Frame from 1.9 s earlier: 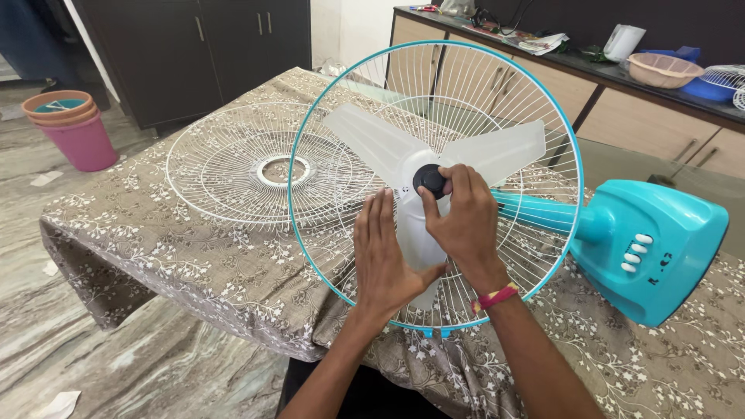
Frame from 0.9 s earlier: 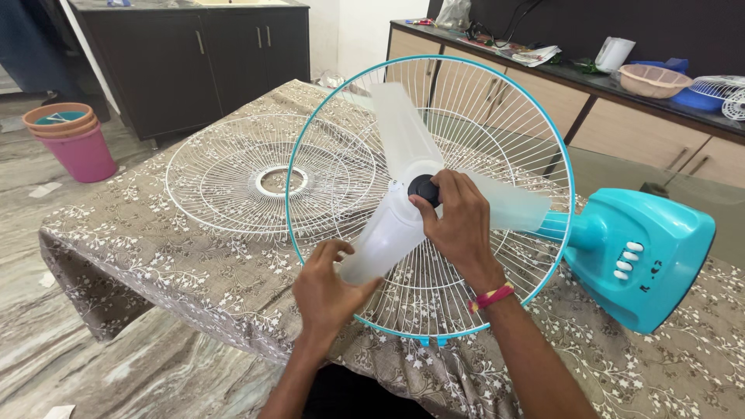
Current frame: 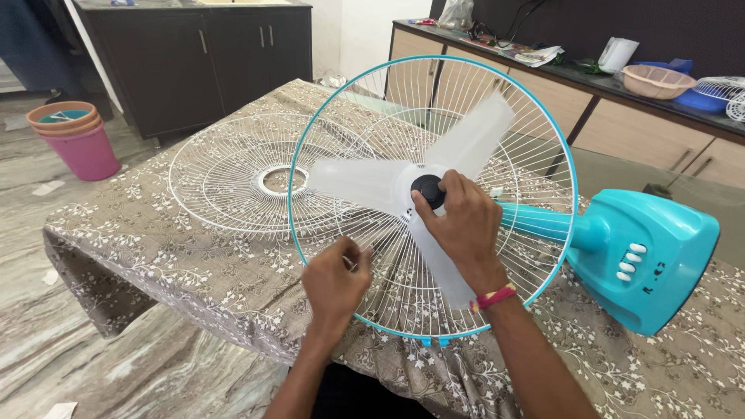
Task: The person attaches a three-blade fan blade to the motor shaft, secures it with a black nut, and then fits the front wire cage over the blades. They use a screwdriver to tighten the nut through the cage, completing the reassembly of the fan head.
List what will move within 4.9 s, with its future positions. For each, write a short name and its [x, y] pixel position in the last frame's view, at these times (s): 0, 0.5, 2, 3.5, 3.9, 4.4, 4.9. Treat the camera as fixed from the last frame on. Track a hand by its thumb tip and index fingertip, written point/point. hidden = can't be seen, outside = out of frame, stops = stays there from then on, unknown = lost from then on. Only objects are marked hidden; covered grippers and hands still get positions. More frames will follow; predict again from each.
left hand: [367, 251]/[357, 257] [433, 297]/[379, 243] [339, 240]/[324, 242] [387, 266]/[359, 245] [355, 232]/[329, 217] [352, 224]/[337, 225] [454, 276]/[410, 238]

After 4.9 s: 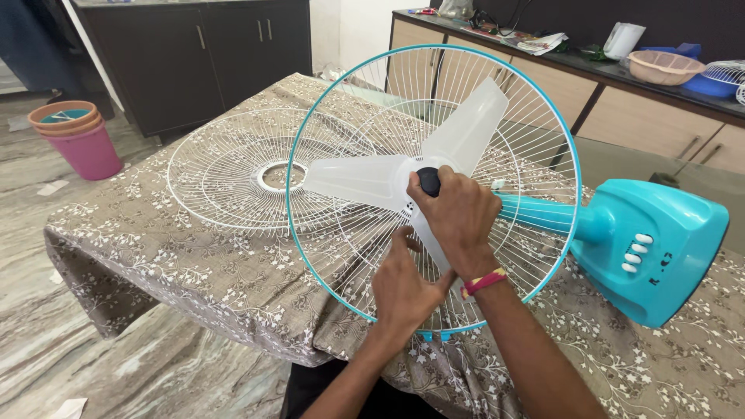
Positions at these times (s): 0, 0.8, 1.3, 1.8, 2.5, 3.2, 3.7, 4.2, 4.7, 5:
left hand: [456, 270]/[410, 232] [413, 263]/[418, 280] [380, 252]/[383, 267] [357, 228]/[357, 233] [348, 203]/[346, 202] [332, 213]/[326, 205] [305, 251]/[289, 237] [311, 251]/[317, 251] [314, 230]/[316, 225] [329, 242]/[310, 243]
right hand: [412, 177]/[442, 188] [413, 175]/[439, 184] [414, 177]/[443, 186] [413, 177]/[443, 186] [414, 175]/[443, 187] [411, 187]/[444, 188] [488, 208]/[508, 218] [565, 225]/[593, 222] [549, 218]/[560, 216] [535, 242]/[520, 251]

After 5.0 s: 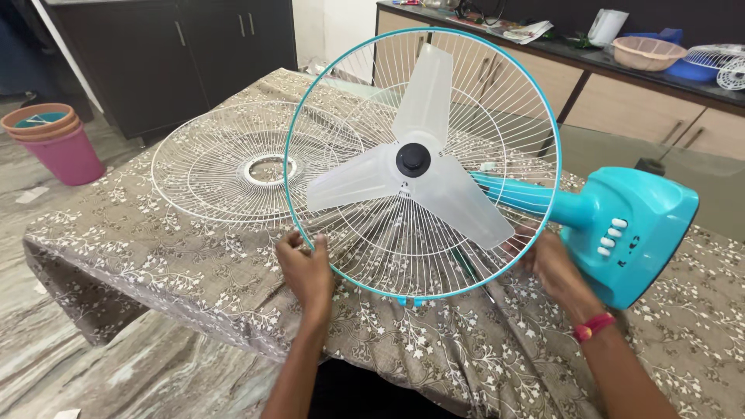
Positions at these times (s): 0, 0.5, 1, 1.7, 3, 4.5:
green-handled screwdriver: [471, 269] [471, 269] [480, 262] [526, 296] [457, 295] [462, 295]
left hand: [320, 235]/[301, 237] [418, 303]/[413, 287] [418, 309]/[417, 297] [408, 299]/[411, 299] [412, 307]/[414, 293] [410, 298]/[414, 293]
right hand: [524, 227]/[510, 236] [472, 270]/[477, 238] [476, 270]/[478, 240] [526, 288]/[536, 283] [476, 300]/[473, 290] [466, 295]/[466, 299]

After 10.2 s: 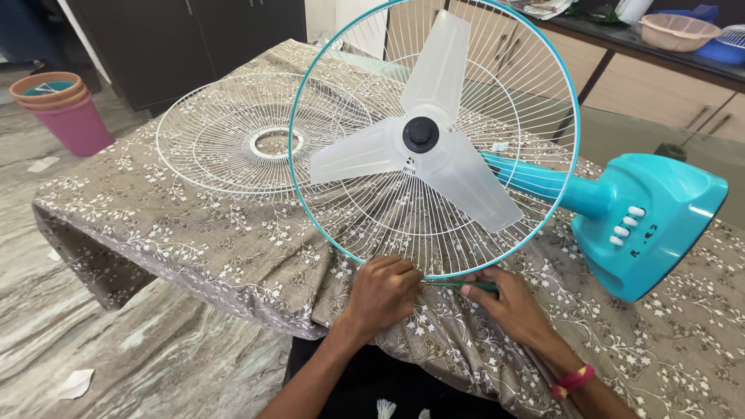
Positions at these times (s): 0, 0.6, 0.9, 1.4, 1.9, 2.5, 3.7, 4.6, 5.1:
white wire front cage: [276, 143] [276, 143] [276, 143] [276, 143] [276, 143] [277, 146] [204, 43] [434, 73] outside
green-handled screwdriver: [464, 285] [463, 285] [464, 283] [457, 283] [463, 285] [471, 290] [480, 290] stops
left hand: [420, 283]/[417, 284] [419, 283]/[417, 283] [413, 286]/[416, 278] [409, 283]/[416, 279] [414, 284]/[415, 278] [274, 199]/[257, 167] [232, 140]/[228, 142] [402, 247]/[410, 247] [225, 149]/[246, 150]
right hand: [464, 291]/[469, 290] [461, 286]/[467, 284] [464, 289]/[468, 287] [466, 282]/[471, 299] [481, 277]/[491, 300] [492, 265]/[495, 276] [503, 258]/[502, 274] [556, 192]/[590, 166] [547, 191]/[577, 166]

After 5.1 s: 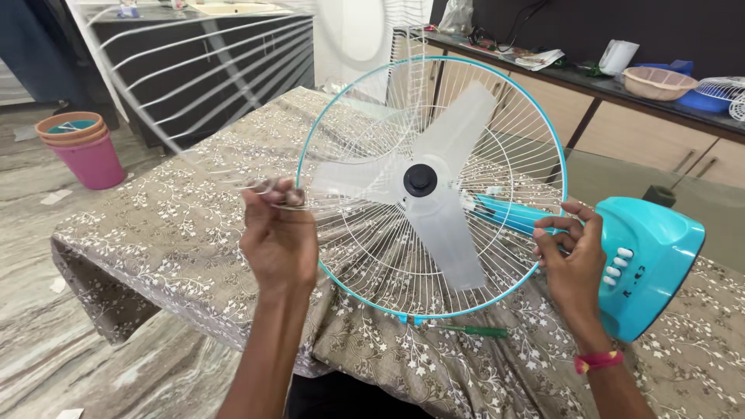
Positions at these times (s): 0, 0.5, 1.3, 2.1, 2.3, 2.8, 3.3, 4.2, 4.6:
white wire front cage: [332, 47] [313, 55] [432, 167] [423, 170] stops
left hand: [239, 192]/[258, 193] [273, 219]/[266, 224] [325, 247]/[336, 235] [327, 238]/[318, 242] [330, 238]/[320, 251] [331, 238]/[322, 259] [295, 217]/[291, 222] [298, 202]/[288, 184] [309, 201]/[292, 182]
right hand: [538, 230]/[565, 207] [552, 203]/[494, 175] [577, 214]/[562, 220] [561, 213]/[564, 210] [559, 211]/[564, 214] [552, 213]/[567, 204] [547, 211]/[570, 180] [520, 189]/[534, 160] [522, 176]/[555, 155]

